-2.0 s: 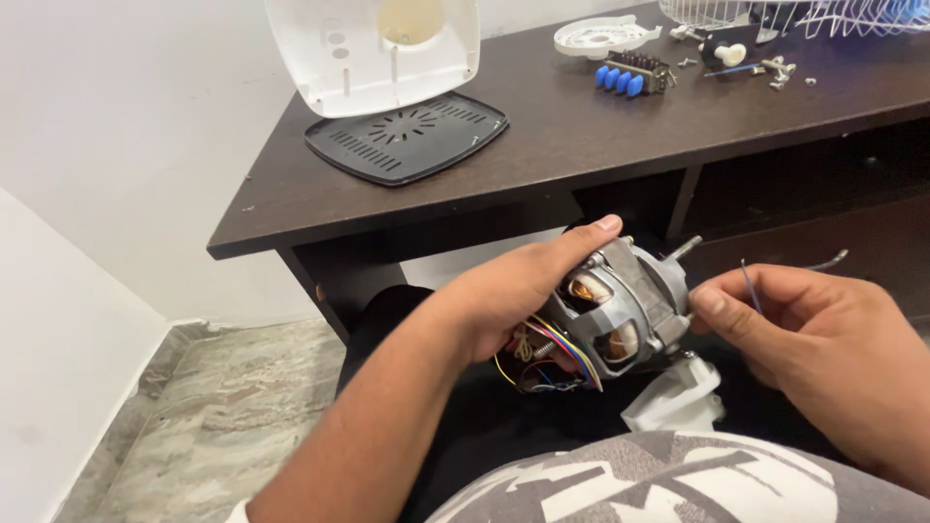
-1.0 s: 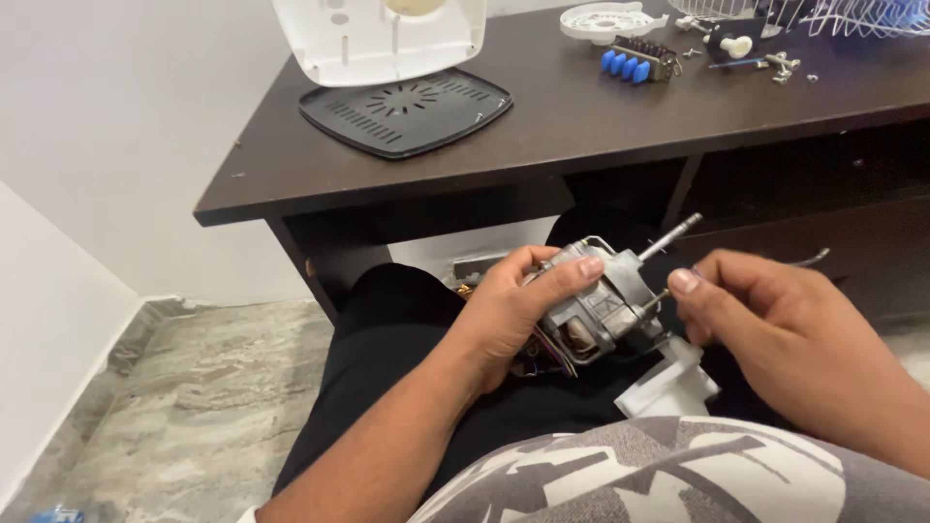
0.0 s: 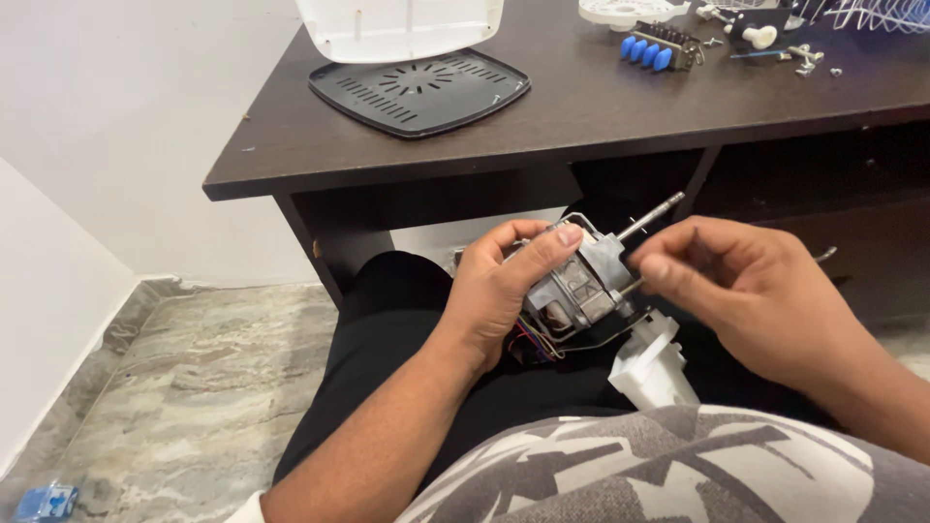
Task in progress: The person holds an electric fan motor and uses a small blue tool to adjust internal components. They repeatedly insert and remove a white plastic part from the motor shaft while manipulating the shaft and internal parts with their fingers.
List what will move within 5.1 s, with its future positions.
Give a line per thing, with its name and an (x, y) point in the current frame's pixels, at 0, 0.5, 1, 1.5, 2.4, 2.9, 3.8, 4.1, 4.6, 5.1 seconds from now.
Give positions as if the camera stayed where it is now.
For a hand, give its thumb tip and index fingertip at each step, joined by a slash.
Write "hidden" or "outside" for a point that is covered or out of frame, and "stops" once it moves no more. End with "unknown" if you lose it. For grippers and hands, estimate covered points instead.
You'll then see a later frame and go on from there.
small thin blue tool: (692, 263) (684, 264) (676, 264) (678, 266) (674, 265) (672, 265) (666, 269) (663, 265) (659, 259) (654, 253)
left hand: (567, 234)/(568, 239) (573, 233)/(573, 240) (572, 238)/(577, 237) (564, 234)/(576, 236) (578, 220)/(596, 235) (561, 231)/(577, 260) stops
right hand: (653, 265)/(656, 281) (649, 283)/(649, 294) (655, 276)/(658, 300) (642, 289)/(647, 291) (665, 252)/(653, 268) (630, 280)/(635, 285) (635, 287)/(643, 292) (629, 265)/(641, 299) (630, 275)/(642, 295) (636, 266)/(642, 295)

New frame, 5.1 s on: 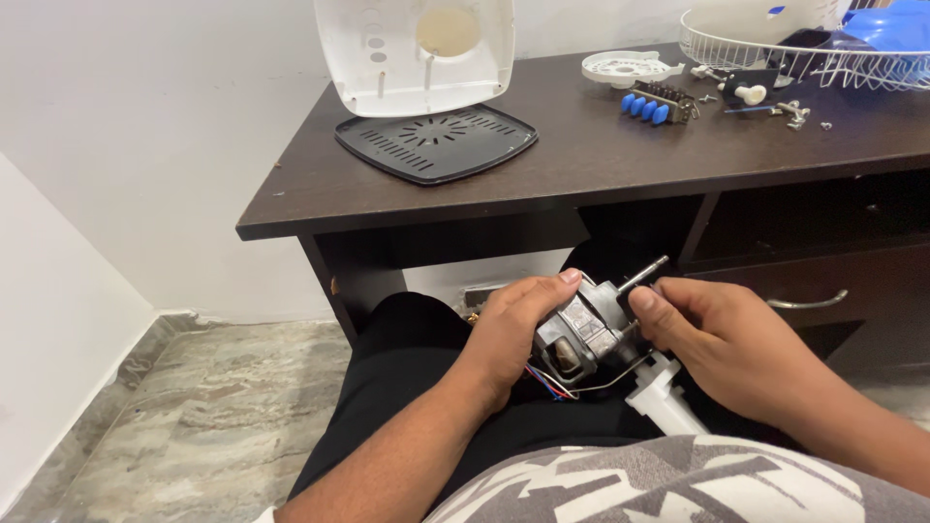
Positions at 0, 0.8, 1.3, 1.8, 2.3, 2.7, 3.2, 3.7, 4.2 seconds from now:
metal electric fan motor: (584, 333) (583, 330) (584, 328) (582, 330) (590, 333) (587, 319) (597, 361) (616, 316) (603, 342)
small thin blue tool: (657, 291) hidden hidden hidden hidden (717, 284) (736, 322) (731, 308) (695, 310)
long metal bolt: (631, 328) (630, 326) (632, 324) (629, 327) (634, 312) (638, 299) (651, 339) (651, 322) hidden
left hand: (567, 273)/(586, 302) (567, 272)/(586, 300) (566, 272)/(586, 301) (567, 273)/(587, 299) (566, 269)/(590, 298) (552, 254)/(587, 282) (552, 280)/(555, 276) (597, 222)/(630, 260) (581, 288)/(593, 289)
right hand: (640, 302)/(647, 331) (634, 309)/(642, 327) (636, 309)/(637, 320) (643, 301)/(648, 326) (640, 312)/(649, 333) (652, 304)/(652, 310) (674, 345)/(674, 345) (687, 320)/(686, 323) (658, 323)/(681, 335)

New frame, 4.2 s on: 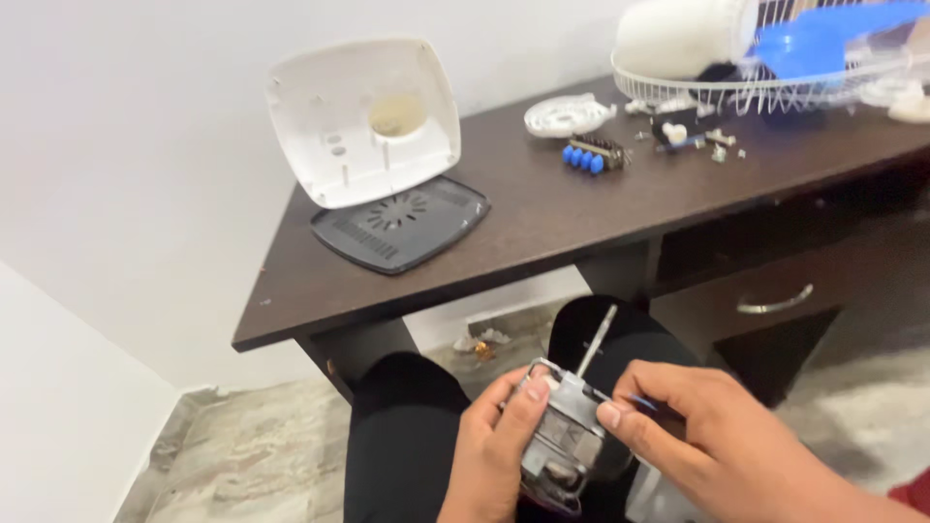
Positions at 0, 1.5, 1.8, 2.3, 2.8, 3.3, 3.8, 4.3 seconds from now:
small thin blue tool: (644, 404) (648, 383) (647, 375) (648, 379) (635, 376) stops
left hand: (539, 388)/(556, 380) (556, 388)/(565, 406) stops
right hand: (611, 419)/(634, 426) (605, 404)/(610, 414) (614, 392)/(634, 420) (612, 394)/(623, 414) (601, 401)/(601, 414) (597, 396)/(605, 412) (606, 392)/(616, 414) (604, 392)/(617, 421)

